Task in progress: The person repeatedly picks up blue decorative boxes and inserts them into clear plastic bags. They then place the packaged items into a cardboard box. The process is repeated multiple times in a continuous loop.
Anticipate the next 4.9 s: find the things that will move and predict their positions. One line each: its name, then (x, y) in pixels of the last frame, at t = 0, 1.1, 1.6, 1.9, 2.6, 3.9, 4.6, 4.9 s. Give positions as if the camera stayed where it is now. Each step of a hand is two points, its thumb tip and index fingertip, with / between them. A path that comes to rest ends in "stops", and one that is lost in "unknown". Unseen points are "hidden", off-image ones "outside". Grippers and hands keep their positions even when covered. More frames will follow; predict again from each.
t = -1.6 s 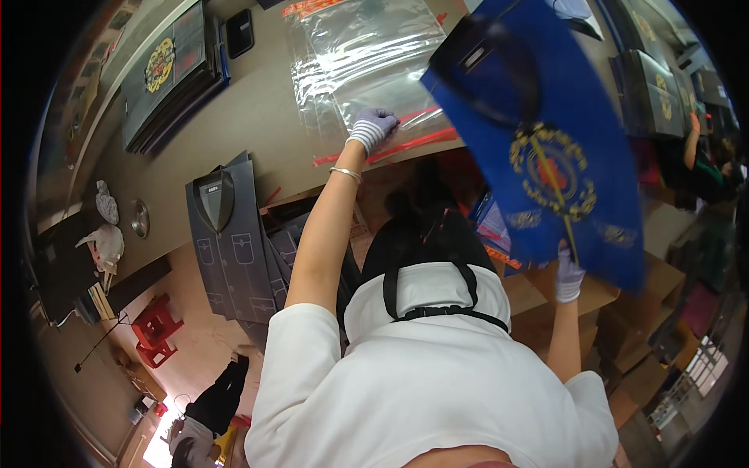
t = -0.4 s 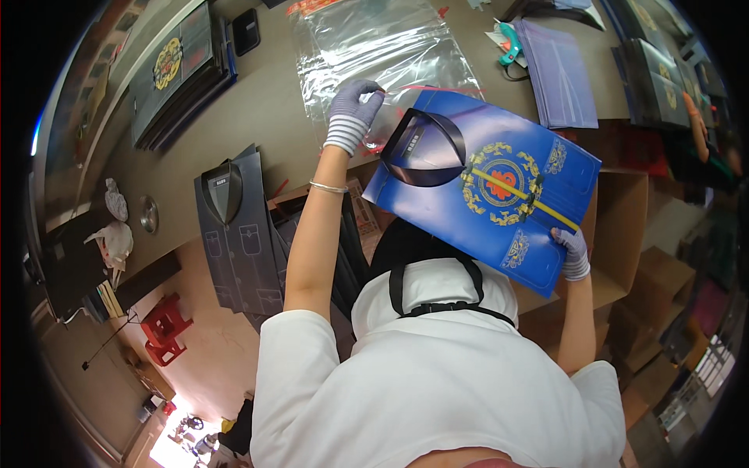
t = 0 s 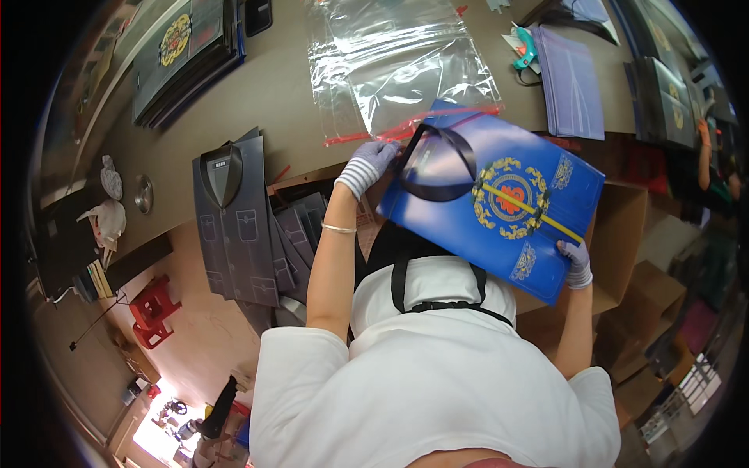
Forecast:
blue paper shirt with gold emblem: (491, 197) (495, 192) (503, 185) (509, 182) (485, 163) (500, 162) (567, 162) (585, 152)
clear plastic bag with red header: (410, 68) (406, 71) (408, 64) (417, 68) (449, 77) (487, 149) (561, 152) (577, 145)
stack of clear plastic bags: (380, 61) (380, 61) (380, 61) (380, 61) (380, 61) (380, 61) (469, 97) (439, 71)
left hand: (394, 145)/(396, 156) (383, 138)/(379, 127) (383, 133)/(378, 127) (395, 141)/(394, 134) (414, 127)/(413, 125) (451, 239)/(445, 236) (427, 63)/(411, 31) (361, 1)/outside
right hand: (561, 243)/(558, 236) (557, 241)/(553, 226) (543, 253)/(543, 236) (541, 252)/(538, 237) (550, 203)/(547, 210) (544, 221)/(543, 221) (607, 234)/(603, 224) (622, 244)/(622, 236)

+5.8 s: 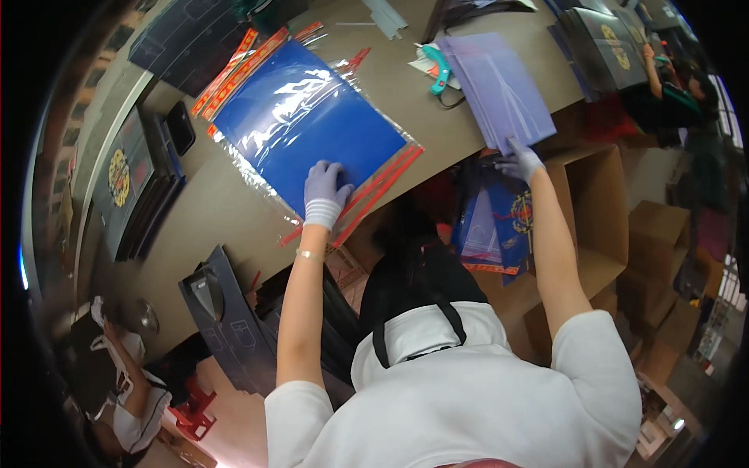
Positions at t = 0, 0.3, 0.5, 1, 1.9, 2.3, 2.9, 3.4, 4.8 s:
blue paper shirt with gold emblem: (307, 129) (307, 129) (307, 129) (322, 169) (323, 165) (317, 173) (317, 176) (318, 180) (320, 158)
clear plastic bag with red header: (309, 131) (305, 137) (320, 128) (328, 157) (338, 151) (335, 155) (334, 158) (336, 162) (326, 150)
lavender paper trousers: (503, 90) (521, 157) (423, 216) (323, 152) (339, 153) (335, 155) (335, 158) (336, 162) (335, 154)
left hand: (345, 180)/(343, 171) (339, 167)/(336, 164) (361, 152)/(357, 150) (359, 207)/(360, 204) (342, 247)/(351, 246) (339, 253)/(350, 250) (337, 252)/(348, 248) (339, 248)/(344, 245) (297, 228)/(305, 220)
right hand: (509, 135)/(503, 153) (525, 221)/(515, 218) (442, 279)/(434, 274) (402, 221)/(400, 218) (489, 174)/(491, 165) (355, 255)/(349, 249) (360, 251)/(355, 242) (370, 248)/(368, 240) (382, 120)/(388, 112)

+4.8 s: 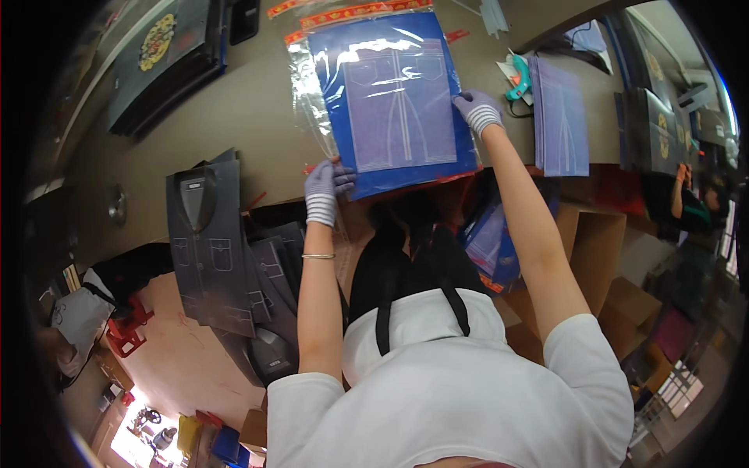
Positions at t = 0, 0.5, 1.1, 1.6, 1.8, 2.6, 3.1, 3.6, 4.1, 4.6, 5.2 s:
blue paper shirt with gold emblem: (394, 103) (555, 92) (589, 261) (567, 329) (572, 318) (558, 322) (559, 257) (504, 225) (493, 229) (488, 225) (494, 221)
clear plastic bag with red header: (392, 99) (555, 92) (587, 257) (564, 327) (569, 317) (556, 321) (559, 257) (503, 228) (492, 232) (487, 228) (494, 224)
lavender paper trousers: (399, 108) (541, 76) (591, 265) hidden hidden hidden hidden (516, 222) (501, 227) (498, 223) (506, 219)
stack of clear plastic bags: hidden (386, 107) (385, 90) stops
stack of bagged blue paper shirts: (514, 228) (514, 228) (514, 228) (514, 228) (514, 228) (514, 228) (514, 228) (514, 228) (505, 221) (499, 217) (503, 213)
left hand: (328, 162)/(337, 158) (357, 148)/(348, 131) (428, 145)/(434, 133) (497, 256)/(507, 245) (452, 333)/(452, 330) (521, 255)/(529, 246) (518, 294)/(520, 277) (480, 216)/(462, 197) (467, 205)/(454, 207) (464, 208)/(453, 210) (472, 210)/(459, 207)
right hand: (457, 99)/(463, 94) (622, 98)/(627, 81) (620, 313)/(624, 298) (599, 346)/(597, 336) (601, 335)/(598, 327) (590, 332)/(585, 327) (531, 275)/(527, 273) (542, 223)/(543, 226) (531, 231)/(533, 230) (525, 234)/(526, 235) (534, 233)/(523, 229)

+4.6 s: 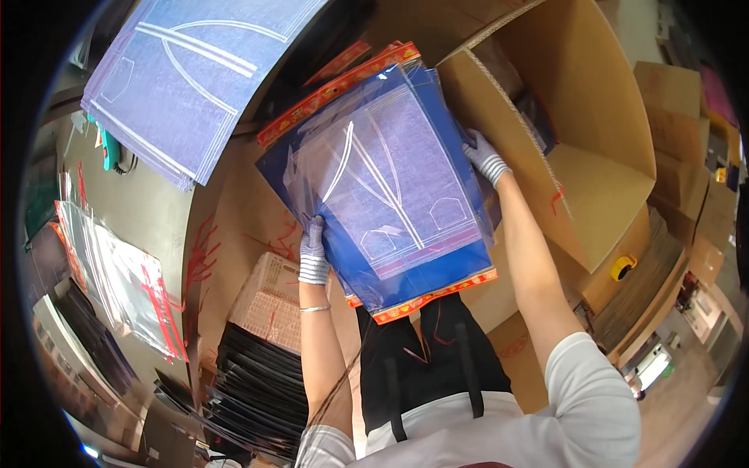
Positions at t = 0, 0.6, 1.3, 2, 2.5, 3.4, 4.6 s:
blue paper shirt with gold emblem: (384, 190) (386, 178) (401, 227) (469, 307) hidden hidden hidden
clear plastic bag with red header: (386, 194) (389, 182) (402, 229) (469, 307) hidden hidden hidden
lavender paper trousers: (389, 181) (393, 168) (404, 226) hidden hidden hidden hidden
stack of bagged blue paper shirts: (377, 178) (374, 168) (383, 215) (373, 219) (310, 168) (324, 178) (161, 273)
left hand: (319, 219)/(325, 217) (329, 212)/(326, 210) (365, 267)/(338, 248) (385, 340)/(367, 325) (281, 233)/(266, 217) (275, 232)/(259, 217) (295, 229)/(279, 205)
right hand: (459, 142)/(469, 135) (469, 130)/(454, 134) (498, 237)/(480, 201) (519, 243)/(506, 215) (449, 118)/(439, 92) (456, 188)/(453, 172) (190, 282)/(124, 225)

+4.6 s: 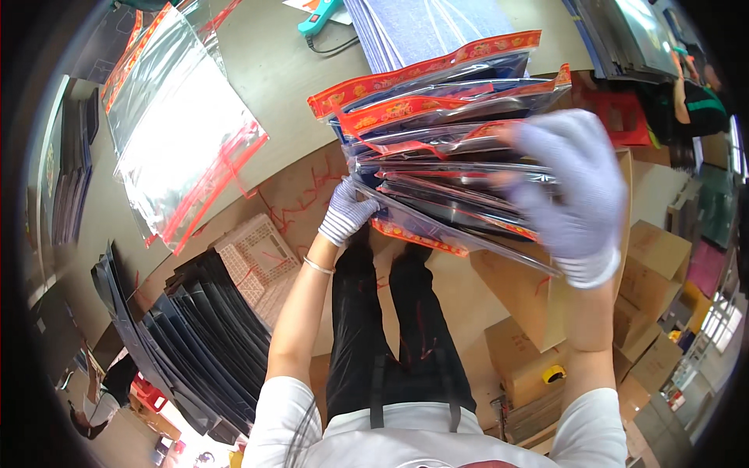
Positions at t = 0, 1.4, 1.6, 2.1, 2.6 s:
blue paper shirt with gold emblem: hidden hidden (450, 298) (397, 255) (390, 259)
clear plastic bag with red header: hidden hidden (450, 298) (395, 258) (389, 264)
lavender paper trousers: hidden hidden (448, 322) (393, 271) (388, 269)
stack of bagged blue paper shirts: (442, 152) (454, 169) (457, 228) (402, 220) (400, 217)
left hand: (380, 201)/(381, 176) (379, 230)/(377, 217) (384, 271)/(372, 268) (357, 225)/(349, 224) (339, 222)/(332, 216)
right hand: (508, 179)/(518, 130) (540, 190)/(532, 185) (554, 218)/(548, 215) (463, 233)/(458, 229) (480, 188)/(479, 183)

